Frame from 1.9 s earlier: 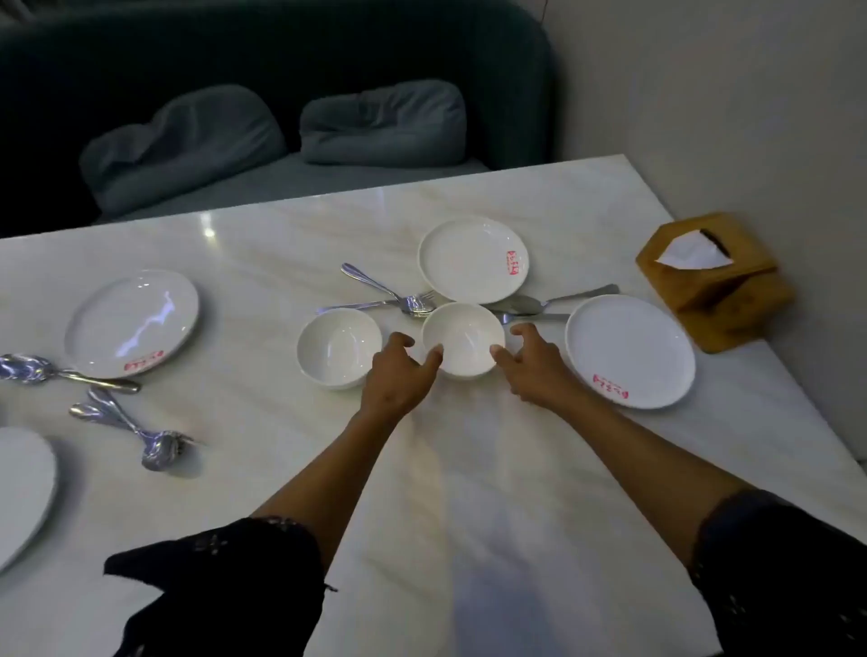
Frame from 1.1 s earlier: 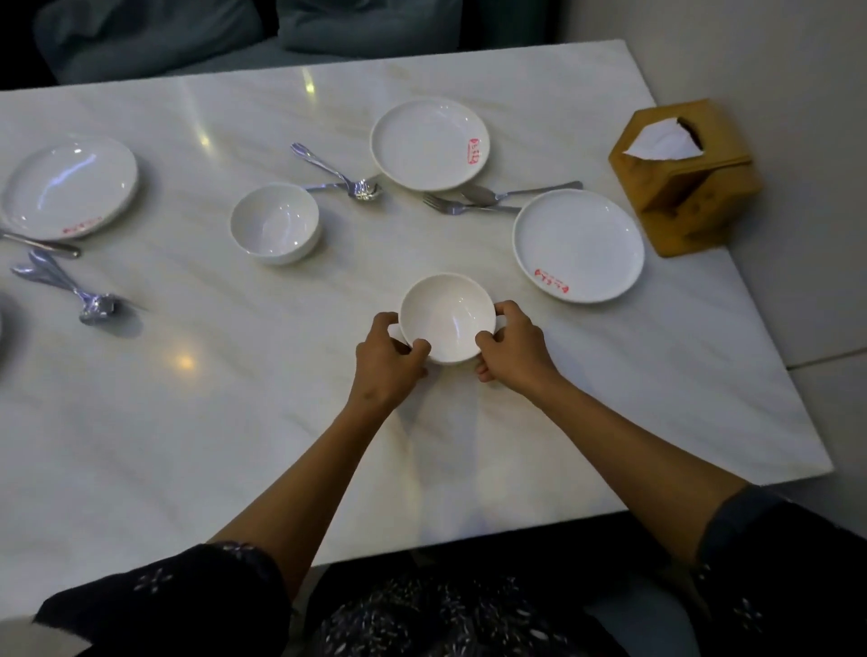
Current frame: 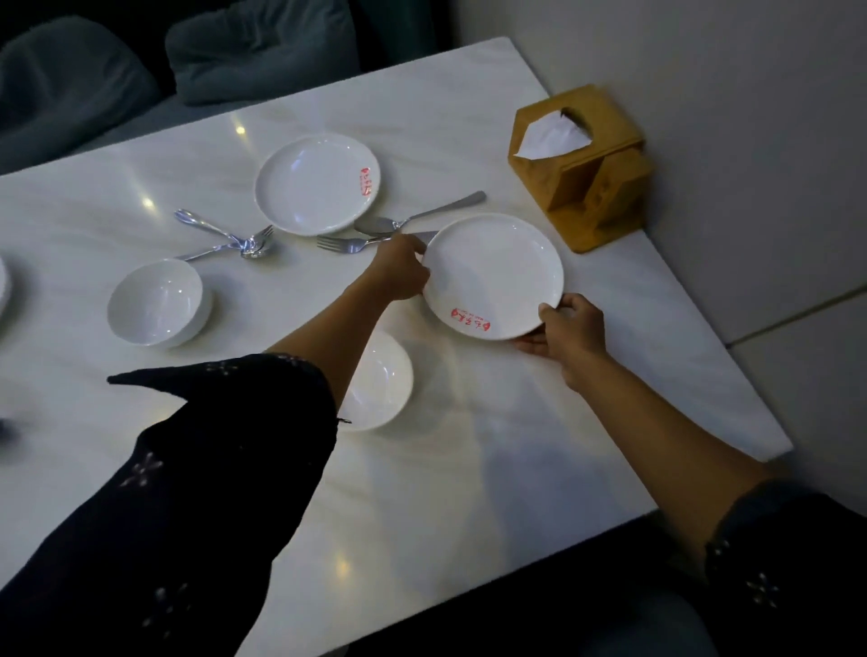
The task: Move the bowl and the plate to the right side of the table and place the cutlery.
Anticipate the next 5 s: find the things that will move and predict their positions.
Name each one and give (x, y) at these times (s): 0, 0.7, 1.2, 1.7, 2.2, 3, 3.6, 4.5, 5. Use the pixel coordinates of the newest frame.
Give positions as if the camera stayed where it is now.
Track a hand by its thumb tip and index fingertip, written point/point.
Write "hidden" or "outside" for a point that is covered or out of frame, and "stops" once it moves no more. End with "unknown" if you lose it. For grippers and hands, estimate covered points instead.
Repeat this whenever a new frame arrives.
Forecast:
white plate with red logo: (492, 275) (495, 346) stops
metal fork: (368, 242) (368, 242) (368, 242) (368, 242) (351, 236) (381, 230) (471, 382) (492, 391) (460, 449)
metal spoon: (413, 215) (413, 215) (413, 215) (413, 215) (398, 224) (415, 217) (507, 339) (510, 350) (450, 388)
left hand: (423, 274)/(426, 261) (424, 326)/(426, 310) (341, 309)/(347, 311) (363, 255)/(368, 267) (400, 230)/(387, 238) (390, 245)/(400, 242) (476, 379)/(483, 391) (488, 393)/(479, 384) (395, 342)/(397, 347)
right hand: (541, 308)/(542, 304) (546, 391)/(543, 388) (490, 342)/(496, 348) (406, 236)/(404, 225) (407, 219)/(403, 220) (429, 225)/(428, 222) (523, 354)/(512, 343) (527, 362)/(516, 356) (419, 336)/(420, 336)

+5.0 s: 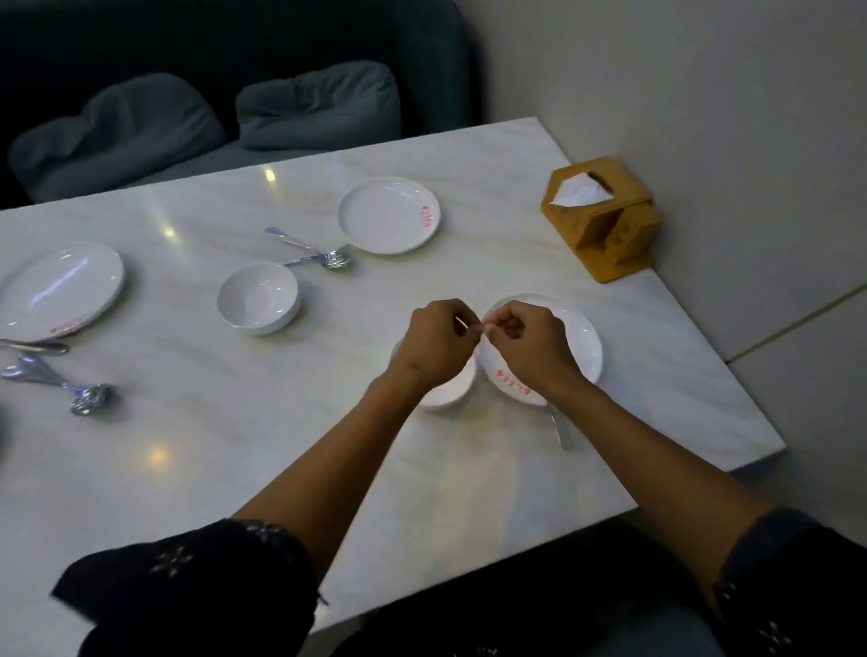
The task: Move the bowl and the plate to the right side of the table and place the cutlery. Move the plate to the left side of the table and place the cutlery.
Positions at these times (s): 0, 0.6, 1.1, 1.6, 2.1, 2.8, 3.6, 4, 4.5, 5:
white plate with red logo: hidden outside outside outside outside outside (2, 564) stops
left hand: (477, 325)/(475, 331) (134, 483)/(143, 488) outside outside outside outside outside outside outside outside
right hand: (491, 324)/(490, 326) (142, 464)/(146, 466) outside outside outside (51, 533)/(50, 510) outside/(3, 518) outside outside outside

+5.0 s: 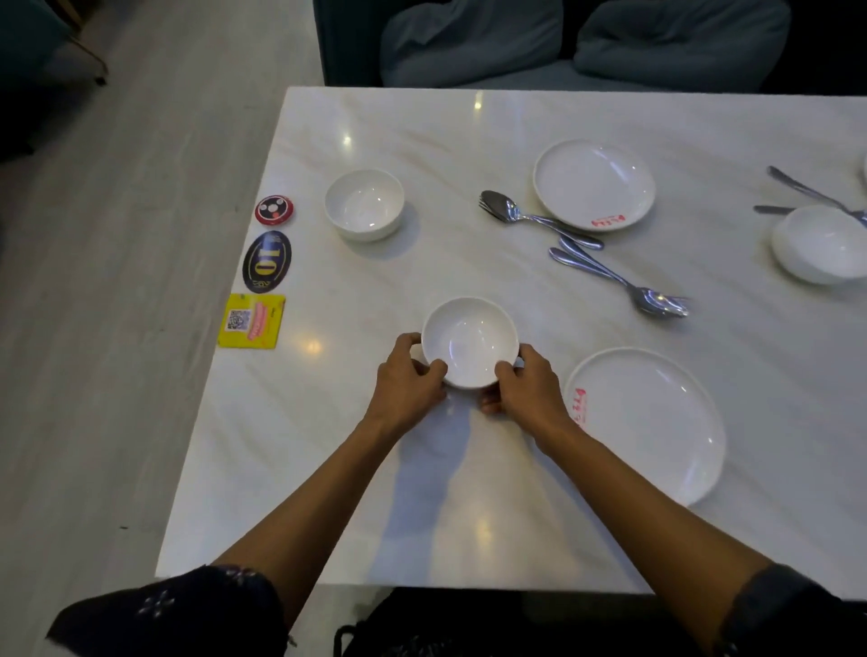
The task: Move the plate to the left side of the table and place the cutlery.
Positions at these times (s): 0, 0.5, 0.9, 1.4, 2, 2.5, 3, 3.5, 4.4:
small white bowl: (469, 343) (496, 388) stops
metal spoon: (625, 282) (625, 282) (625, 282) (637, 286) (617, 228) (566, 225) (631, 290) (641, 436) (633, 442)
metal fork: (607, 275) (607, 275) (607, 275) (607, 275) (625, 280) (607, 277) (717, 318) (678, 446) (666, 460)
left hand: (440, 364)/(428, 339) (463, 390)/(437, 373) (603, 281)/(603, 272) (621, 270)/(621, 271) (607, 232)/(600, 230) (566, 231)/(560, 236) (639, 294)/(635, 296) (643, 445)/(658, 455) (639, 451)/(641, 450)
right hand: (505, 367)/(500, 349) (534, 397)/(545, 384) (666, 312)/(661, 310) (691, 309)/(697, 296) (656, 288)/(651, 276) (625, 278)/(622, 279) (716, 315)/(716, 318) (717, 470)/(687, 448) (667, 466)/(657, 460)

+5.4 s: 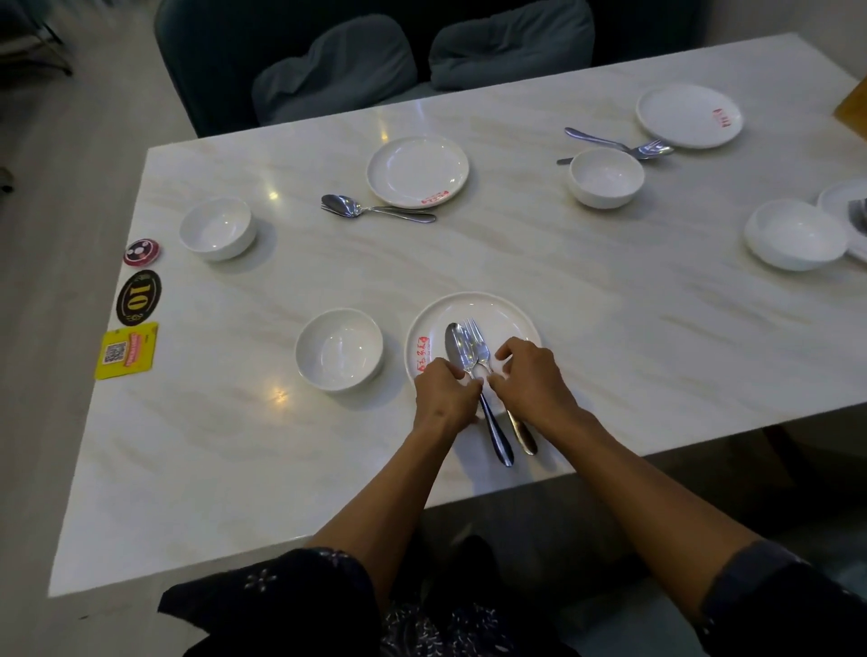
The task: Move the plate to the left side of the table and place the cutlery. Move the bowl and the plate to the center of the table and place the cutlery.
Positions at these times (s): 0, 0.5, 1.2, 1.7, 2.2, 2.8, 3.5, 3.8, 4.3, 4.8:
small white bowl: (339, 350) (342, 349) (354, 367) stops
small white bowl: (218, 229) (218, 229) (218, 229) (218, 229) (218, 229) (218, 229) (217, 228) (240, 235) (287, 174) (314, 165)
left hand: (481, 378)/(464, 374) (313, 343)/(298, 330) (293, 351)/(288, 348) (133, 317)/(140, 326) (90, 289)/(106, 288) (89, 233)/(104, 232) (180, 204)/(207, 194) (213, 200)/(236, 198) (269, 140)/(288, 142) (305, 132)/(320, 135)
right hand: (490, 375)/(499, 355) (370, 344)/(385, 336) (371, 345)/(378, 343) (201, 300)/(199, 306) (111, 279)/(124, 272) (125, 246)/(137, 239) (193, 231)/(226, 243) (225, 245)/(250, 248) (275, 178)/(292, 183) (298, 170)/(314, 175)

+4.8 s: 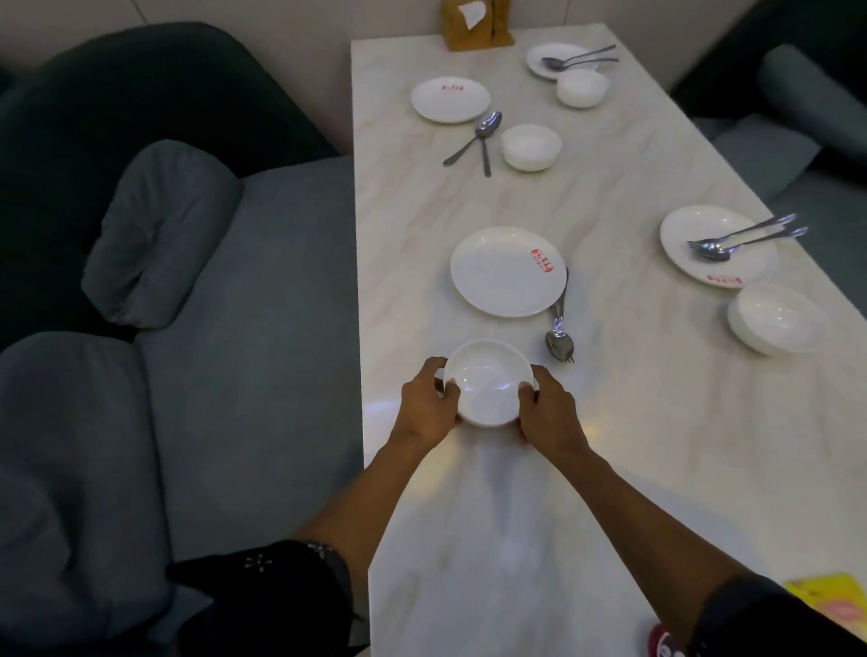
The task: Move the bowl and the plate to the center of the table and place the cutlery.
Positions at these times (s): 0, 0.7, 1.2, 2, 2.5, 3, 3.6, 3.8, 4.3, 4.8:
white plate with red logo: (508, 271) (508, 271) (508, 273) (469, 289) stops
metal spoon: (559, 320) (559, 320) (559, 320) (559, 320) (559, 320) (557, 318) (558, 319) (559, 319) (545, 296) (499, 301)
metal fork: (562, 313) (562, 313) (562, 313) (562, 313) (562, 313) (568, 315) (572, 315) (575, 317) (563, 296) (511, 290)
left hand: (451, 380)/(452, 364) (440, 306)/(433, 317) (459, 277)/(450, 275) (421, 305)/(416, 298) (457, 268)/(451, 269) (529, 302)/(527, 300) (554, 296)/(561, 292) (549, 299)/(562, 295) (517, 286)/(519, 292) (492, 273)/(512, 258)
right hand: (528, 384)/(518, 374) (540, 327)/(544, 341) (552, 290)/(570, 286) (520, 309)/(525, 304) (546, 308)/(565, 303) (558, 329)/(571, 348) (564, 331)/(573, 339) (563, 332)/(575, 341) (549, 324)/(561, 331) (515, 310)/(520, 305)

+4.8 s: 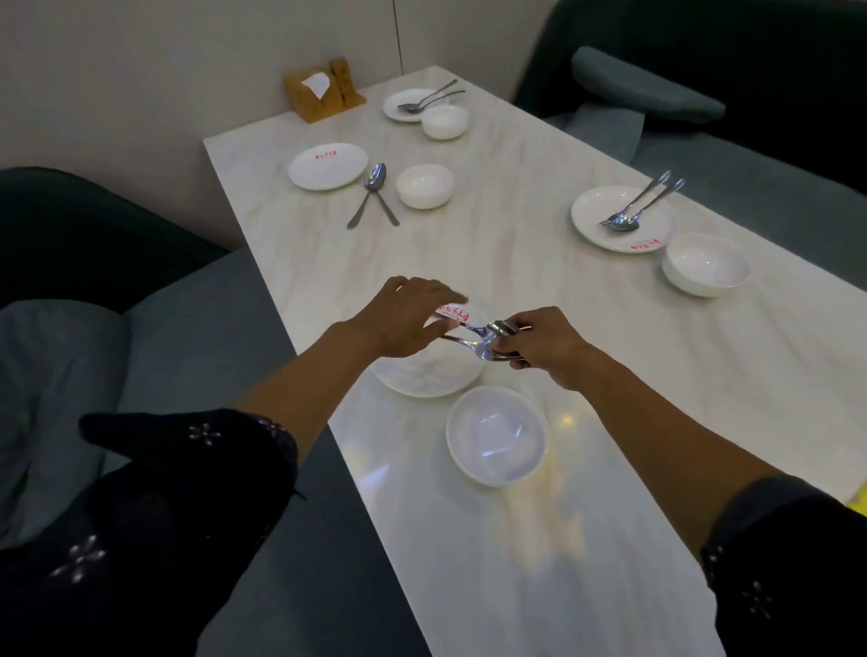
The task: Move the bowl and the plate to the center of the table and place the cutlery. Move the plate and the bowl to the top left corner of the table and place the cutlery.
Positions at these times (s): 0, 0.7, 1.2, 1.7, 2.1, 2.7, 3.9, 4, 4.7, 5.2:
metal spoon: (473, 344) (422, 325) (399, 343) (392, 338) (394, 333) (384, 339) hidden hidden hidden hidden
metal fork: (480, 329) (443, 333) (413, 358) (414, 357) (414, 357) (408, 355) hidden hidden hidden hidden
white plate with red logo: (328, 165) (328, 165) (328, 165) (328, 165) (328, 165) (328, 165) (328, 165) (328, 165) (323, 164) (295, 157)
left hand: (453, 319)/(464, 296) (412, 332)/(414, 349) (388, 349)/(389, 361) (392, 348)/(395, 345) (397, 337)/(396, 328) (397, 263)/(399, 270) (361, 145)/(358, 152) (337, 143)/(335, 147) (287, 174)/(289, 166) (265, 168)/(263, 164)
right hand: (491, 347)/(493, 339) (448, 335)/(446, 326) (445, 347)/(448, 332) (447, 341)/(453, 327) (451, 342)/(453, 328) (447, 263)/(446, 270) (406, 137)/(414, 145) (382, 134)/(387, 146) (346, 173)/(353, 175) (318, 158)/(327, 156)

